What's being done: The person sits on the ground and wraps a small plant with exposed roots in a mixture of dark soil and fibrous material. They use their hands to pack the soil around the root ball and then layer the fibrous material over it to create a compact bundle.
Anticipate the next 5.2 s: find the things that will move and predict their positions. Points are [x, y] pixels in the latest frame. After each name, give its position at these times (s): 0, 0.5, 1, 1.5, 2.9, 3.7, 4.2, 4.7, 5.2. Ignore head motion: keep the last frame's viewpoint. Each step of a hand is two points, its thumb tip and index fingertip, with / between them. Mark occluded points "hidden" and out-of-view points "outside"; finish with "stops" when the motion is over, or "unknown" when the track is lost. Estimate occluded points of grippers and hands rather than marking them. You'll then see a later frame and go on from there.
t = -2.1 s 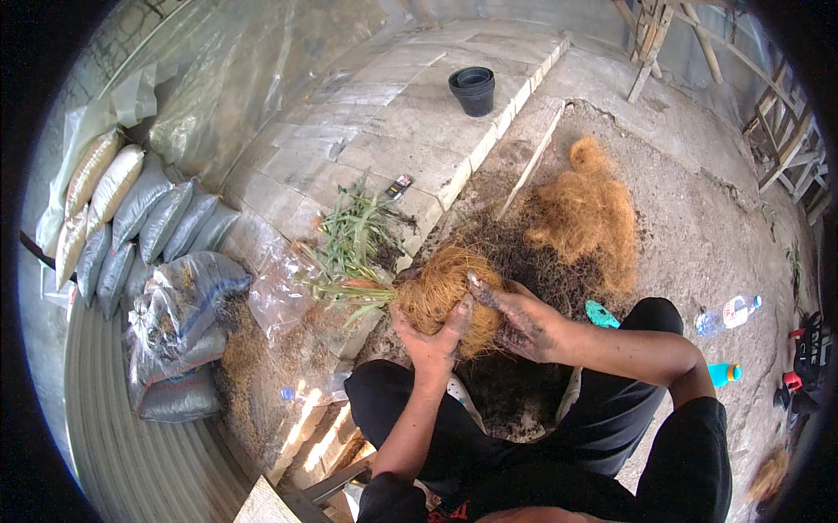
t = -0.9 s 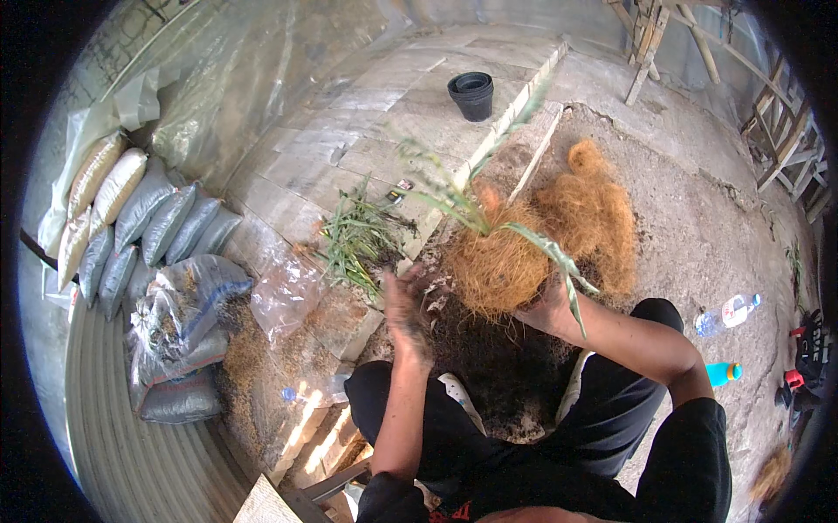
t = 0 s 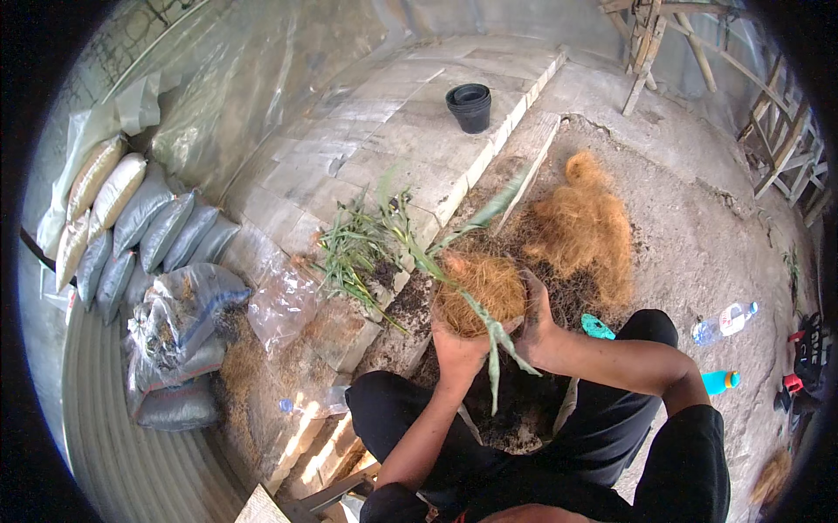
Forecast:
plant with coconut fiber root ball: [479, 293] [466, 313] [463, 329] [465, 329] [456, 314] [463, 295] [443, 312] [453, 318] [448, 323]
left hand: [510, 324]/[458, 285] [496, 326]/[464, 276] [475, 322]/[460, 289] [450, 312]/[441, 296] [384, 309]/[401, 284] [452, 300]/[433, 283] [415, 296]/[428, 279] [450, 321]/[432, 287] [465, 320]/[448, 271]
right hand: [520, 269]/[486, 271] [503, 286]/[468, 296] [490, 293]/[458, 306] [491, 289]/[458, 306] [488, 282]/[454, 300] [506, 279]/[482, 271] [480, 298]/[483, 285] [486, 271]/[448, 299] [491, 282]/[455, 298]

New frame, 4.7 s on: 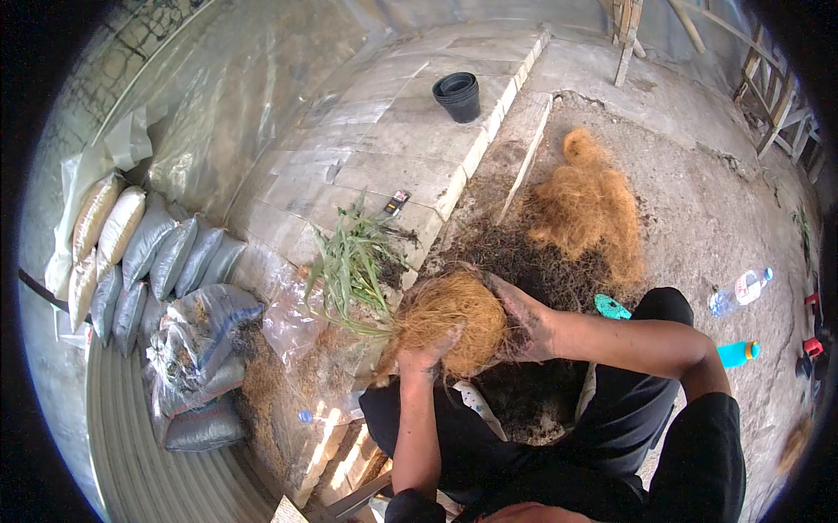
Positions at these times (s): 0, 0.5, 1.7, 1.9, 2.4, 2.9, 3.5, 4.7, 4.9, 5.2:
plant with coconut fiber root ball: [452, 320] [446, 326] [466, 284] [467, 288] [457, 304] [456, 311] [466, 317] [456, 324] [466, 320] [479, 306]
left hand: [448, 324]/[429, 290] [461, 322]/[440, 273] [416, 320]/[430, 302] [423, 305]/[437, 296] [440, 306]/[437, 285] [440, 307]/[426, 278] [423, 306]/[429, 269] [455, 317]/[434, 287] [465, 305]/[450, 280] [448, 292]/[444, 271]
right hand: [478, 270]/[445, 302] [485, 280]/[453, 299] [487, 272]/[495, 259] [486, 276]/[494, 261] [486, 287]/[482, 271] [479, 293]/[473, 278] [473, 333]/[491, 278] [481, 255]/[445, 291] [494, 271]/[461, 285] [499, 280]/[494, 266]

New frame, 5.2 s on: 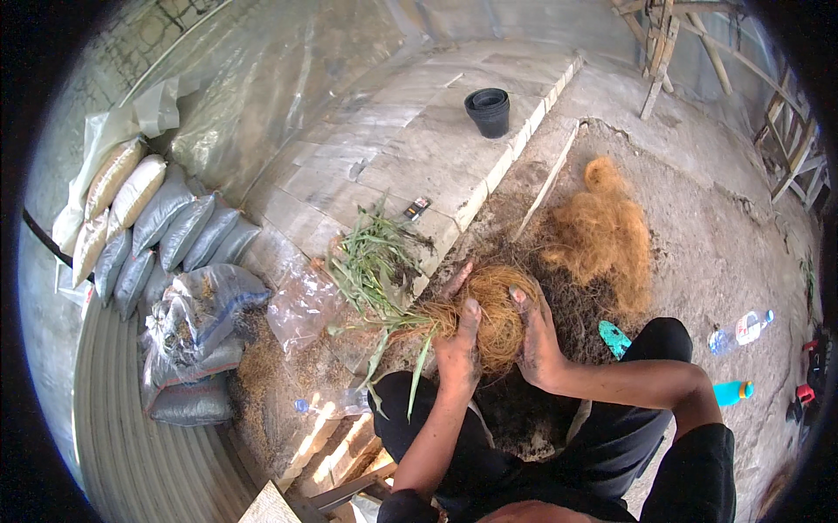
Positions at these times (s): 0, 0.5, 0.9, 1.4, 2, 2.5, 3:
plant with coconut fiber root ball: [495, 315] [421, 305] [361, 346] [386, 373] [386, 374] [388, 375] [381, 375]
left hand: [468, 297]/[465, 278] [366, 293]/[397, 268] [329, 338]/[336, 336] [377, 363]/[375, 368] [380, 364]/[378, 372] [361, 378]/[380, 381] [379, 356]/[367, 383]
right hand: [518, 292]/[512, 279] [532, 253]/[502, 258] [510, 286]/[490, 299] [543, 281]/[528, 291] [516, 311]/[509, 314] [510, 323]/[507, 323] [511, 341]/[507, 335]

